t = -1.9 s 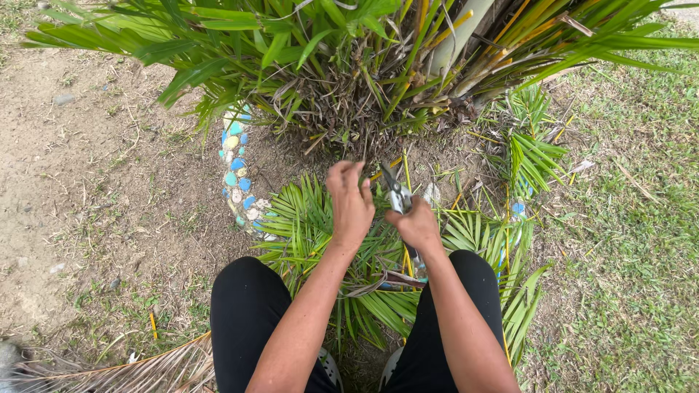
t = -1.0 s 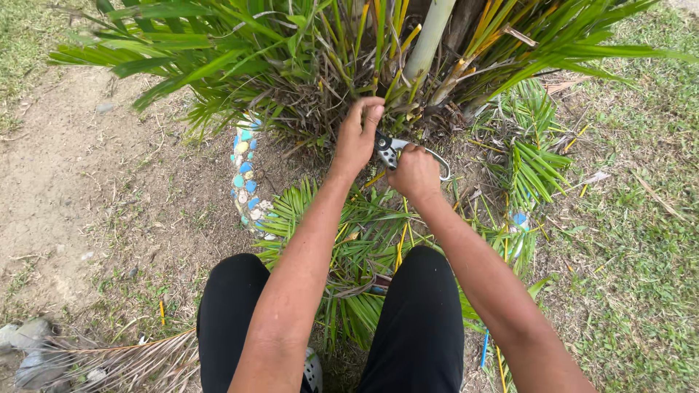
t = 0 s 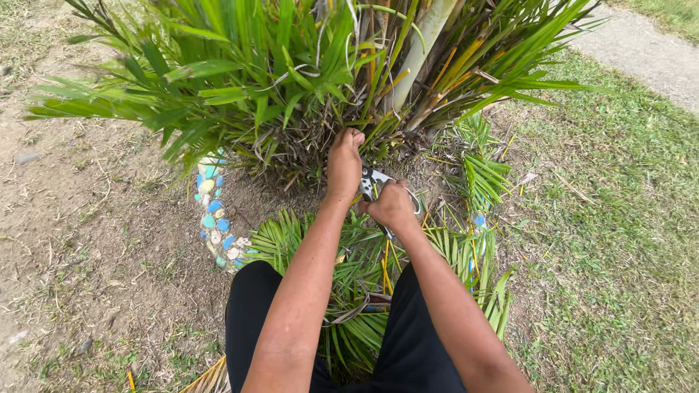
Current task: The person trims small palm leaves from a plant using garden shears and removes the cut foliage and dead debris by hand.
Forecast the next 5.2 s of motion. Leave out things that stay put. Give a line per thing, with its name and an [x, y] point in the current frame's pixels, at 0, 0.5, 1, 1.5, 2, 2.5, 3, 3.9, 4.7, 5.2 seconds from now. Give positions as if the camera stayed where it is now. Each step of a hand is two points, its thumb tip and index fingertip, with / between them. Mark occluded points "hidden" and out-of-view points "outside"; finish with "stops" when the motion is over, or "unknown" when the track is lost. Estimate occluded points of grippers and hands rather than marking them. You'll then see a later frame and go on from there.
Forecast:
garden shears: [376, 186] [409, 214] [452, 151] [445, 151] [441, 165] [451, 154] [444, 155] [452, 140] [451, 192] [438, 152]
right hand: [358, 208]/[391, 190] [404, 227]/[410, 229] [440, 159]/[444, 168] [427, 158]/[457, 163] [434, 174]/[447, 182] [436, 163]/[454, 175] [432, 166]/[447, 172] [434, 151]/[456, 164] [439, 205]/[453, 207] [426, 169]/[444, 174]

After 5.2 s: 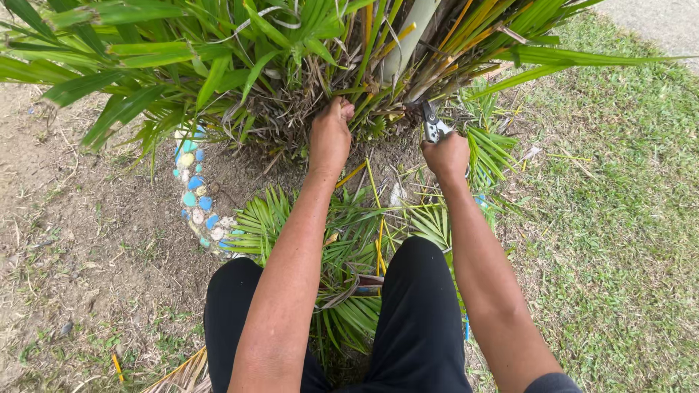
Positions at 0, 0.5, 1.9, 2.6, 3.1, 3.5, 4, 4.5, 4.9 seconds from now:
garden shears: [435, 129] [443, 157] [465, 186] [453, 157] [435, 111] [435, 113] [426, 162] [428, 136] [427, 131]
thick yellowish palm stalk: [435, 74] [435, 74] [435, 74] [435, 74] [457, 44] [456, 40] [446, 54] [435, 69] [435, 69]
left hand: [345, 109]/[347, 102] [339, 119]/[346, 103] [401, 175]/[401, 179] [391, 105]/[376, 80] [470, 31]/[449, 35] [465, 27]/[452, 28] [462, 53]/[450, 35] [400, 153]/[443, 148] [398, 158]/[438, 142]
right hand: [421, 147]/[440, 152] [434, 151]/[430, 152] [473, 200]/[431, 168] [437, 180]/[439, 166] [416, 123]/[439, 128] [417, 129]/[439, 133] [411, 180]/[434, 174] [406, 152]/[452, 134] [408, 154]/[447, 141]

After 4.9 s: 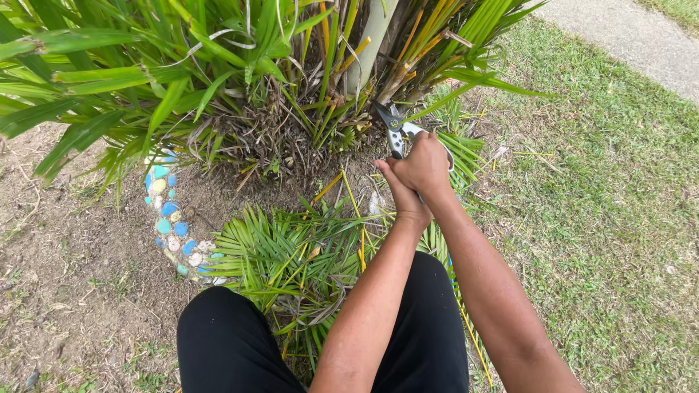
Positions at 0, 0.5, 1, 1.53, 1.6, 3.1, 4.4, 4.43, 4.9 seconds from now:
garden shears: [400, 138] [393, 140] [430, 205] [425, 160] [422, 157] [439, 134] [411, 108] [408, 108] [409, 119]
left hand: [373, 165]/[411, 148] [370, 164]/[399, 159] [430, 155]/[393, 133] [406, 104]/[405, 78] [404, 85]/[402, 63] [334, 117]/[299, 90] [253, 45]/[245, 20] stops
right hand: [384, 161]/[419, 147] [382, 164]/[403, 166] [428, 194]/[421, 197] [413, 178]/[427, 174] [411, 174]/[427, 167] [433, 156]/[436, 120] [395, 131]/[425, 120] [393, 129]/[423, 117] [402, 140]/[420, 136]

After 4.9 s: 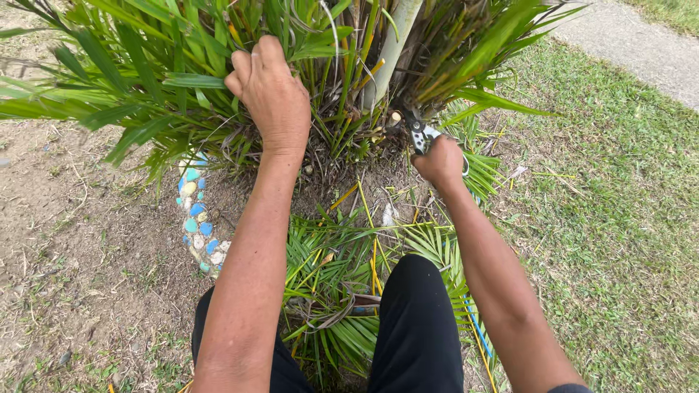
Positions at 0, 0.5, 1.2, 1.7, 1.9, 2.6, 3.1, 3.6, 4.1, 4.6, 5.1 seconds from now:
garden shears: [424, 136] [423, 129] [414, 136] [407, 148] [412, 136] [406, 217] [438, 220] [443, 201] [390, 212] [391, 227] [411, 232]
long green palm frond: hidden hidden [546, 166] [551, 81] [538, 54] [458, 85] [340, 249] [344, 249] [344, 249] [344, 249] hidden
left hand: [283, 69]/[278, 50] [440, 145]/[441, 122] [474, 140]/[465, 137] [468, 108]/[467, 105] [469, 100]/[464, 88] [442, 115]/[445, 108] [313, 273]/[304, 264] [305, 202]/[285, 193] [281, 176]/[276, 176] [298, 190]/[295, 193] [447, 26]/outside
right hand: [417, 157]/[435, 153] [398, 155]/[413, 152] [393, 152]/[427, 145] [390, 163]/[412, 162] [399, 153]/[419, 149] [400, 209]/[402, 222] [432, 205]/[433, 210] [447, 194]/[431, 192] [385, 214]/[373, 210] [381, 234]/[379, 238] [398, 242]/[397, 239]

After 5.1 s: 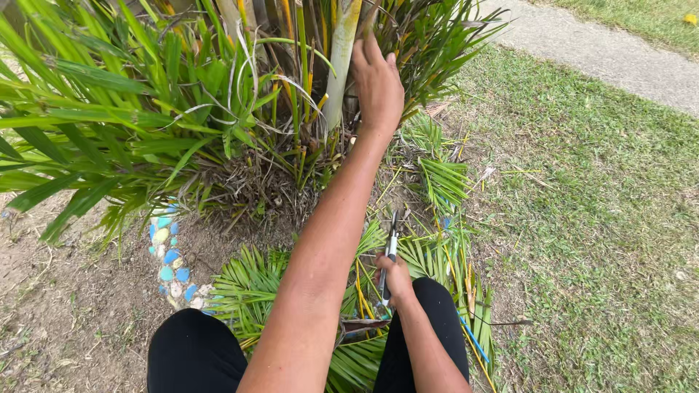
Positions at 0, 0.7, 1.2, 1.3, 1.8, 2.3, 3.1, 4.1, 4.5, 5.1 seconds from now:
garden shears: [391, 249] [395, 247] [386, 256] [376, 259] [403, 223] [411, 248] [413, 246] [431, 222] [409, 163] [397, 172]
dark brown dead leaf sheath: [363, 60] [370, 116] [368, 136] [365, 134] [353, 209] [367, 261] stops
brown and tan dead leaf sheath: hidden hidden hidden hidden hidden [365, 48] [371, 126] [364, 141] [366, 136] [370, 148]
left hand: [392, 52]/[368, 28] [406, 122]/[406, 127] [432, 176]/[422, 176] [434, 169]/[423, 168] [388, 265]/[398, 246] [365, 57]/[366, 31] [401, 168]/[399, 165] [369, 156]/[375, 169] [371, 155]/[374, 168] [370, 165]/[374, 180]
right hand: [380, 261]/[379, 258] [382, 255]/[382, 252] [377, 266]/[381, 273] [363, 266]/[383, 267] [404, 232]/[405, 238] [399, 253]/[402, 257] [402, 249]/[406, 247] [423, 236]/[417, 225] [410, 173]/[393, 173] [391, 180]/[397, 186]

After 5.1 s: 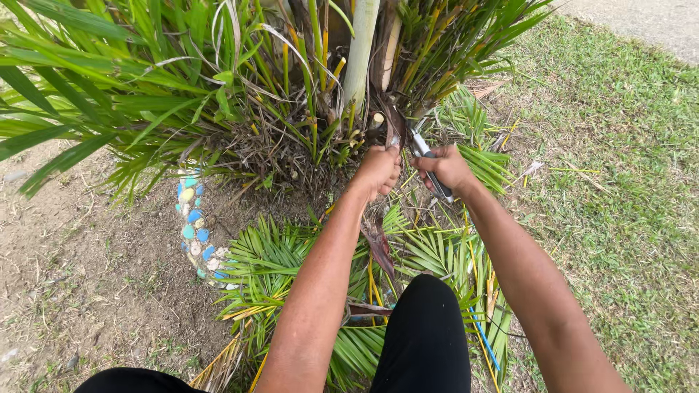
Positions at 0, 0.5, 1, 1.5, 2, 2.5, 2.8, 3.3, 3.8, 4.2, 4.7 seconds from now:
garden shears: [424, 156] [469, 180] [418, 239] [426, 231] [427, 110] [412, 106] [414, 119] [425, 208] [367, 274] [366, 265] [344, 287]
brown and tan dead leaf sheath: [393, 127] [361, 284] [361, 284] [361, 284] [361, 284] [361, 284] [361, 284] [361, 284] [361, 284] [361, 284] hidden
thin dry brown stem: hidden hidden outside [390, 88] [395, 85] [383, 86] [383, 94] [381, 121] stops
left hand: [394, 146]/[395, 162] [410, 202]/[397, 177] [415, 2]/outside [437, 113]/[426, 104] [424, 133]/[413, 131] [415, 134]/[411, 133] [398, 155]/[421, 139] [286, 194]/[270, 187] [220, 187]/[221, 190] [286, 195]/[269, 187] [300, 177]/[311, 180]
right hand: [415, 164]/[421, 172] [463, 205]/[477, 191] [404, 252]/[408, 238] [413, 244]/[412, 235] [429, 126]/[424, 128] [409, 120]/[411, 126] [412, 131]/[406, 131] [413, 229]/[416, 212] [355, 291]/[358, 276] [355, 283]/[359, 270] [328, 301]/[336, 291]

